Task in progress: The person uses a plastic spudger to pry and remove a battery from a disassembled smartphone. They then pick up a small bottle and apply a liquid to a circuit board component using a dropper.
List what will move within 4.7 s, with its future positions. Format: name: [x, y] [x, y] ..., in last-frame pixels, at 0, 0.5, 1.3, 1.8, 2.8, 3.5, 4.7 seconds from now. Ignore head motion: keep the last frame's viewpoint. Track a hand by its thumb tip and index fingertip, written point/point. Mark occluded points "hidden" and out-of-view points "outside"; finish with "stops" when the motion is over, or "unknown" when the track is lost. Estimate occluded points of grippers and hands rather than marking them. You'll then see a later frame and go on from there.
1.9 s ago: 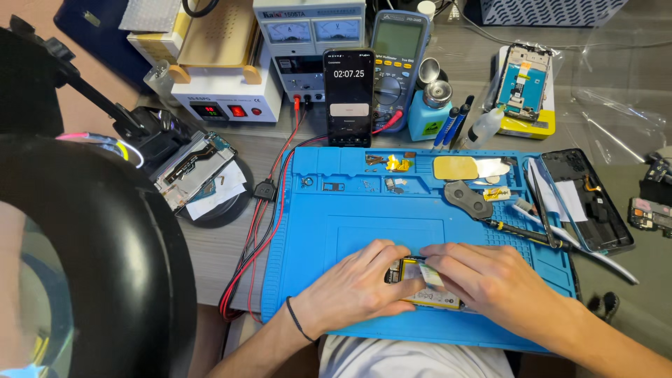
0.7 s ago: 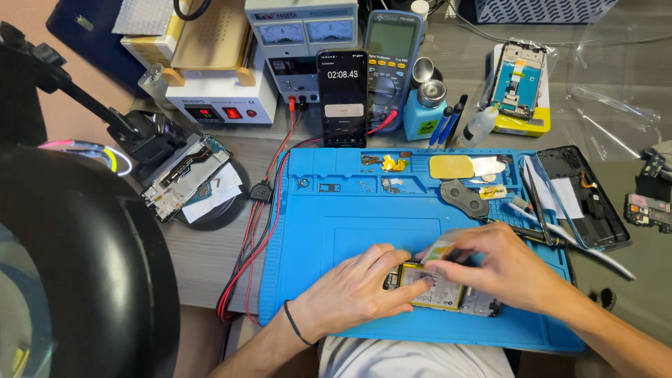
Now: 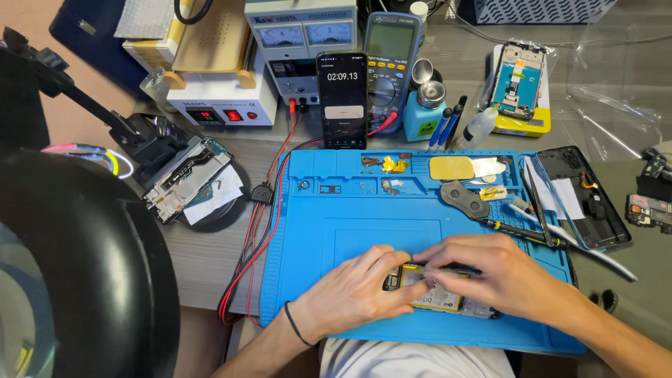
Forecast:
flat pry tool with green and yellow label: [439, 270] [461, 247] [474, 276] [463, 287] [478, 269] [480, 269] [471, 286]
right hand: [433, 279]/[426, 274] [445, 265]/[437, 260] [471, 279]/[459, 271] [478, 280]/[458, 272] [465, 277]/[455, 271] [464, 278]/[452, 271] [468, 284]/[455, 269]

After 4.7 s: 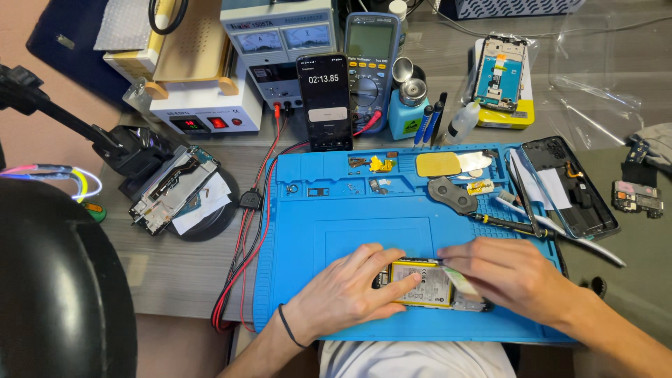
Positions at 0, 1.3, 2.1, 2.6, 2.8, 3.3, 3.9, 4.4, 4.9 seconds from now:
flat pry tool with green and yellow label: [461, 281] [458, 275] [459, 268] [453, 279] [451, 280] [458, 268] [454, 242] [453, 241] [450, 234]
right hand: [458, 280]/[444, 266] [466, 273]/[446, 263] [445, 272]/[441, 258] [454, 272]/[438, 262] [452, 272]/[439, 263] [445, 276]/[435, 266] [441, 266]/[447, 269] [443, 266]/[448, 269] [441, 260]/[448, 267]

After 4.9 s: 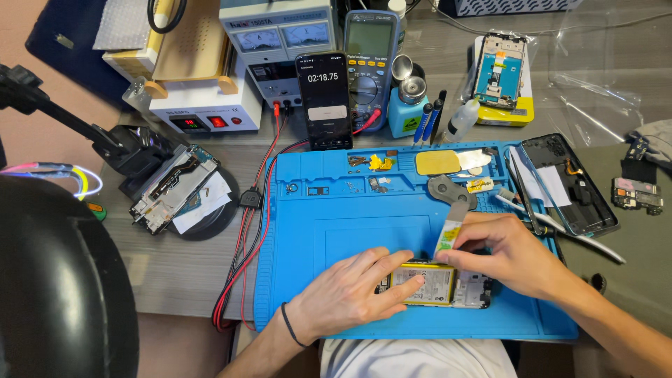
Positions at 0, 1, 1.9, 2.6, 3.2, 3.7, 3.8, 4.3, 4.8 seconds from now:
flat pry tool with green and yellow label: [449, 233] [455, 239] [459, 269] [443, 269] [437, 238] [441, 250] [434, 233] stops
right hand: [441, 259]/[447, 265] [448, 266]/[443, 266] [452, 271]/[440, 263] [432, 267]/[427, 261] [425, 261]/[422, 260] [431, 269]/[425, 270] [427, 257]/[429, 260] [429, 261]/[426, 260] [430, 261]/[425, 258]

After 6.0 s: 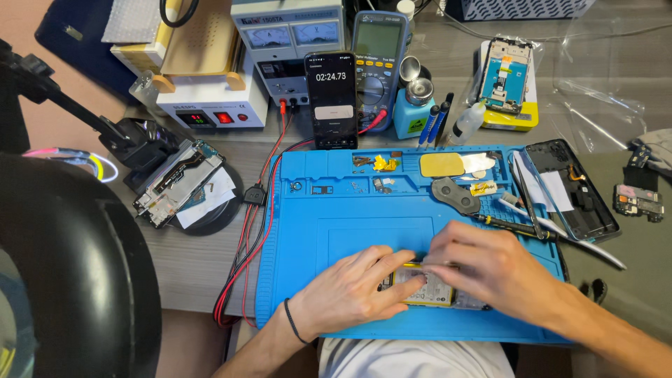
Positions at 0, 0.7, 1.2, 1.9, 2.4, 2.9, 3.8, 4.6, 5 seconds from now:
opened smartphone with yellow-edged battery: [433, 286] [429, 284] [422, 287] [410, 293] [405, 264] [404, 263] stops
flat pry tool with green and yellow label: [443, 265] [474, 229] [474, 229] [480, 264] [532, 264] [474, 250] [445, 243] [443, 223] [444, 219]
left hand: [404, 296]/[415, 281] [403, 302]/[415, 281] [401, 319]/[393, 242] [412, 254]/[401, 227] [450, 268]/[445, 244] [416, 295]/[433, 243] [397, 291]/[397, 237] [407, 293]/[400, 232] [408, 289]/[401, 231]
right hand: [432, 273]/[427, 267] [456, 251]/[443, 244] [463, 248]/[445, 250] [463, 279]/[447, 270] [507, 278]/[493, 275] [462, 257]/[452, 249] [439, 253]/[434, 244] [438, 242]/[435, 234] [437, 240]/[440, 240]

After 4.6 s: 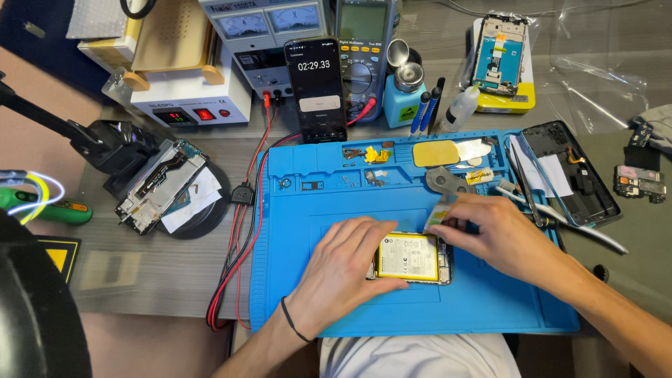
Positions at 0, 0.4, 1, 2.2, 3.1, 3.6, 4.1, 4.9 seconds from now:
flat pry tool with green and yellow label: [439, 213] [440, 210] [441, 214] [417, 220] [416, 217] [416, 201] stops
right hand: [435, 234]/[432, 225] [433, 232]/[437, 231] [436, 234]/[439, 234] [415, 233]/[421, 230] [408, 233]/[408, 211] [411, 216]/[431, 212] [410, 212]/[436, 218] [408, 212]/[432, 223]

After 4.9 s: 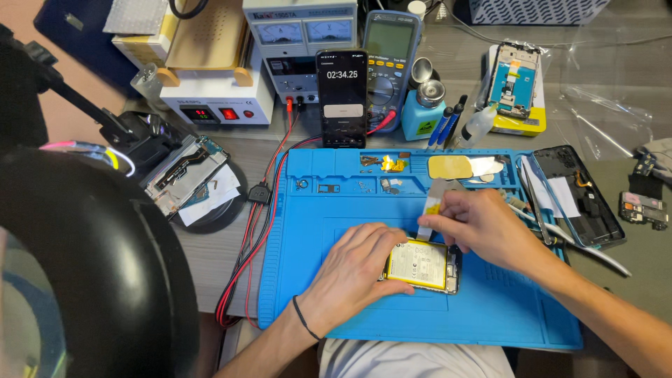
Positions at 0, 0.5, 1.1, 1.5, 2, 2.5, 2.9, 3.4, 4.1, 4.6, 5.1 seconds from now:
opened smartphone with yellow-edged battery: [408, 264] [409, 263] [408, 263] [408, 263] [410, 264] [413, 268] [411, 287] [323, 198] [198, 8] [200, 1] [199, 0]
flat pry tool with green and yellow label: [432, 208] [431, 202] [433, 212] [438, 210] [472, 212] [458, 227] stops
left hand: [414, 295]/[404, 243] [414, 296]/[404, 243] [415, 295]/[403, 241] [412, 294]/[411, 247] [410, 289]/[418, 245] [409, 298]/[421, 252] [412, 340]/[423, 273] [307, 172]/[352, 174] [225, 24]/[176, 10] [230, 11]/outside [224, 8]/outside
right hand: [421, 223]/[444, 235] [422, 216]/[444, 230] [421, 227]/[454, 240] [434, 219]/[449, 224] [466, 225]/[485, 222] [454, 275]/[446, 240] [452, 296]/[441, 276] [467, 272]/[461, 236] [473, 275]/[471, 254] [476, 272]/[473, 257] [478, 272]/[473, 254]

